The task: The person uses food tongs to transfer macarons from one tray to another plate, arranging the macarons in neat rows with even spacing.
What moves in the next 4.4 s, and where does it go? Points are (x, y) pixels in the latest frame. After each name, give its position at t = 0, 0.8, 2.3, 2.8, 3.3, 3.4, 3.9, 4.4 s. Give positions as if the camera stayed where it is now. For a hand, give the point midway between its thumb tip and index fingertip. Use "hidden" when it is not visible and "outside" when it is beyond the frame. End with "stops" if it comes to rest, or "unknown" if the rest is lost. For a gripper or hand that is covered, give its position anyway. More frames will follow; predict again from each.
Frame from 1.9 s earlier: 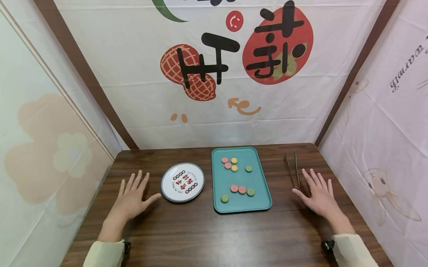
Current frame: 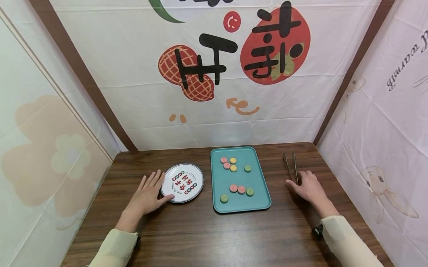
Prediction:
right hand: (285, 177) (284, 177) (288, 175) (289, 174) (289, 173) (290, 173) (291, 171) (285, 168)

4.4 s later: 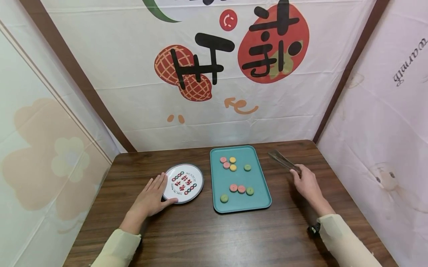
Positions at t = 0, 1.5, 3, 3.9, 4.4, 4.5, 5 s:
metal food tongs: (286, 163) (269, 172) (264, 173) (262, 172) stops
right hand: (284, 167) (268, 176) (264, 176) (262, 176) stops

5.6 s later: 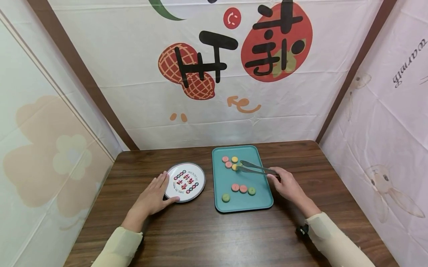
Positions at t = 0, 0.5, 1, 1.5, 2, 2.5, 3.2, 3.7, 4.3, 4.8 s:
metal food tongs: (257, 169) (254, 169) (247, 168) (242, 170) (233, 170) (225, 169) (216, 168) (211, 169) (205, 169) (201, 169)
green macaron: (239, 165) (236, 165) (229, 164) (223, 165) (214, 167) (206, 166) (197, 168) (193, 169) (187, 169) (183, 171)
right hand: (258, 173) (255, 172) (249, 172) (243, 173) (235, 173) (227, 171) (216, 169) (212, 172) (205, 170) (201, 170)

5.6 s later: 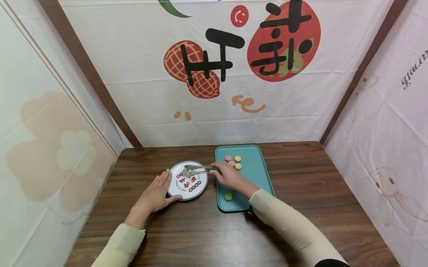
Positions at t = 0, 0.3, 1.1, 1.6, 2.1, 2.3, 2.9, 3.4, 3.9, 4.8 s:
metal food tongs: (203, 170) (203, 170) (202, 169) (207, 167) (217, 166) (220, 165) (229, 165) (237, 164) (244, 165) (253, 167)
right hand: (202, 169) (202, 169) (201, 170) (206, 167) (216, 168) (220, 167) (229, 167) (236, 168) (244, 169) (253, 171)

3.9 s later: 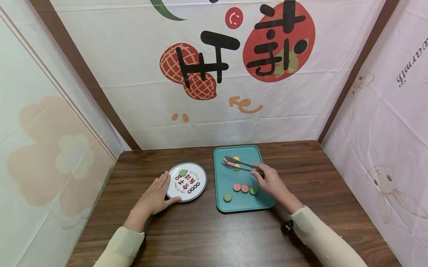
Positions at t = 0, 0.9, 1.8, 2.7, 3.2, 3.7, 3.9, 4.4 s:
metal food tongs: (242, 165) (251, 167) (254, 170) (254, 170) (254, 171) (252, 171) (251, 171) (246, 172)
right hand: (242, 170) (251, 171) (253, 172) (253, 172) (254, 173) (253, 173) (252, 173) (247, 175)

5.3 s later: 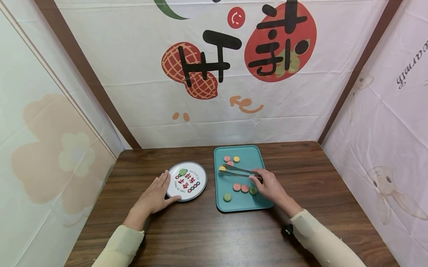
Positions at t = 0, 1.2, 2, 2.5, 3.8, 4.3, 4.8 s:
metal food tongs: (240, 172) (228, 172) (219, 170) (215, 170) (210, 171) stops
yellow macaron: (222, 169) (208, 170) (200, 170) (196, 169) (193, 170) stops
right hand: (240, 175) (228, 174) (220, 176) (215, 174) (208, 171) stops

